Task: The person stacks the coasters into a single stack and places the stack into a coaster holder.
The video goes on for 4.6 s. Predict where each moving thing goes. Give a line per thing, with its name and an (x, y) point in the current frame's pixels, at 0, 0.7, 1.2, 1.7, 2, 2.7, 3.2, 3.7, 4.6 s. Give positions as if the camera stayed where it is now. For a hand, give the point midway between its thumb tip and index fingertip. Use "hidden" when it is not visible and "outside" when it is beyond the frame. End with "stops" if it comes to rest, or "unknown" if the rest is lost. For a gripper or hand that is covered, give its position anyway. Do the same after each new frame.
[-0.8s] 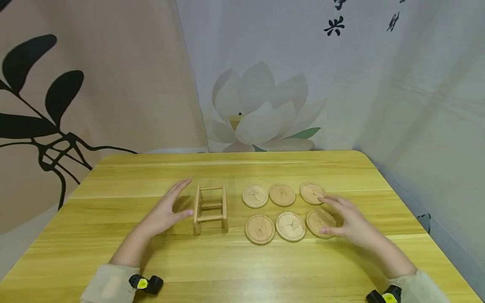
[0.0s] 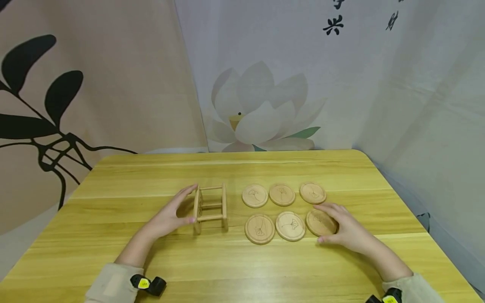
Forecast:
round wooden coaster: (321, 222) (321, 222) (321, 222) (321, 221) (320, 219) (305, 220) (291, 221) (278, 222) (261, 225)
right hand: (310, 223) (310, 223) (310, 223) (311, 222) (310, 221) (296, 220) (281, 221) (269, 223) (251, 226)

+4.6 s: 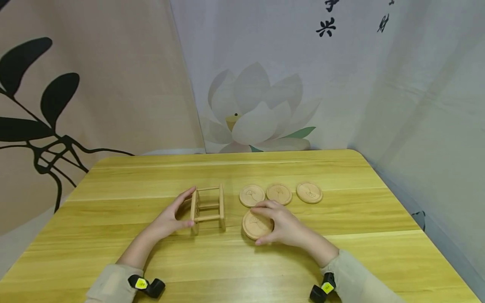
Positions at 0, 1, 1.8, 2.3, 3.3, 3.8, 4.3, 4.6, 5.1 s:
right hand: (248, 226) (246, 228) (247, 229) (259, 224) (279, 226) stops

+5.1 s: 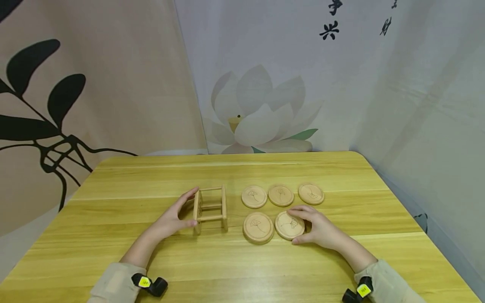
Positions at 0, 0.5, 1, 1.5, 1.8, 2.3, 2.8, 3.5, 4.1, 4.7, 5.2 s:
pale round wooden coaster: (289, 225) (290, 222) (288, 220) (281, 219) (276, 220) (267, 222) (261, 223) stops
right hand: (284, 226) (285, 223) (283, 221) (276, 220) (271, 221) (263, 223) (256, 225) (253, 226) (253, 227) (255, 226) (262, 214)

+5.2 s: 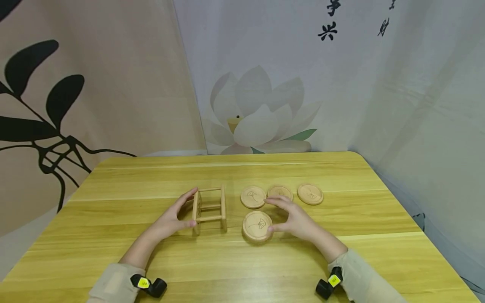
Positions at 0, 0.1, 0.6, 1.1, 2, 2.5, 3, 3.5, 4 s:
right hand: (261, 214) (263, 211) (267, 199) (263, 193) (254, 195) stops

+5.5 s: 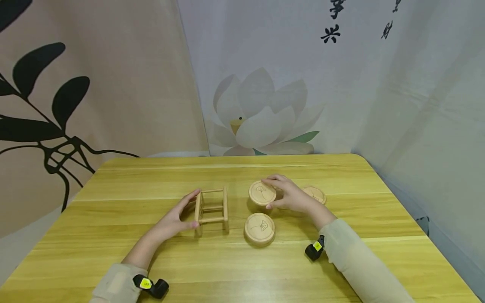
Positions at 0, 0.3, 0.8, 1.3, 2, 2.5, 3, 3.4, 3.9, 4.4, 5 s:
round wooden coaster: (262, 193) (264, 194) (264, 200) (263, 206) (262, 215) (260, 221) (260, 223) stops
right hand: (260, 193) (262, 195) (261, 201) (260, 207) (259, 215) (258, 221) (258, 225) (257, 226) (258, 226) (267, 215) (283, 201)

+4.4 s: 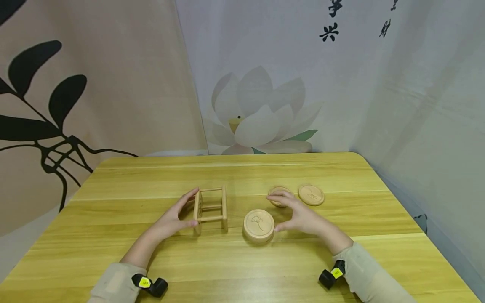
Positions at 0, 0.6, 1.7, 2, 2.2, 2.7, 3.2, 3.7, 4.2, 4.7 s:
right hand: (266, 213) (282, 200) (304, 192) (305, 192) (305, 192) (305, 194) (305, 194) (305, 193) (303, 192) (297, 192)

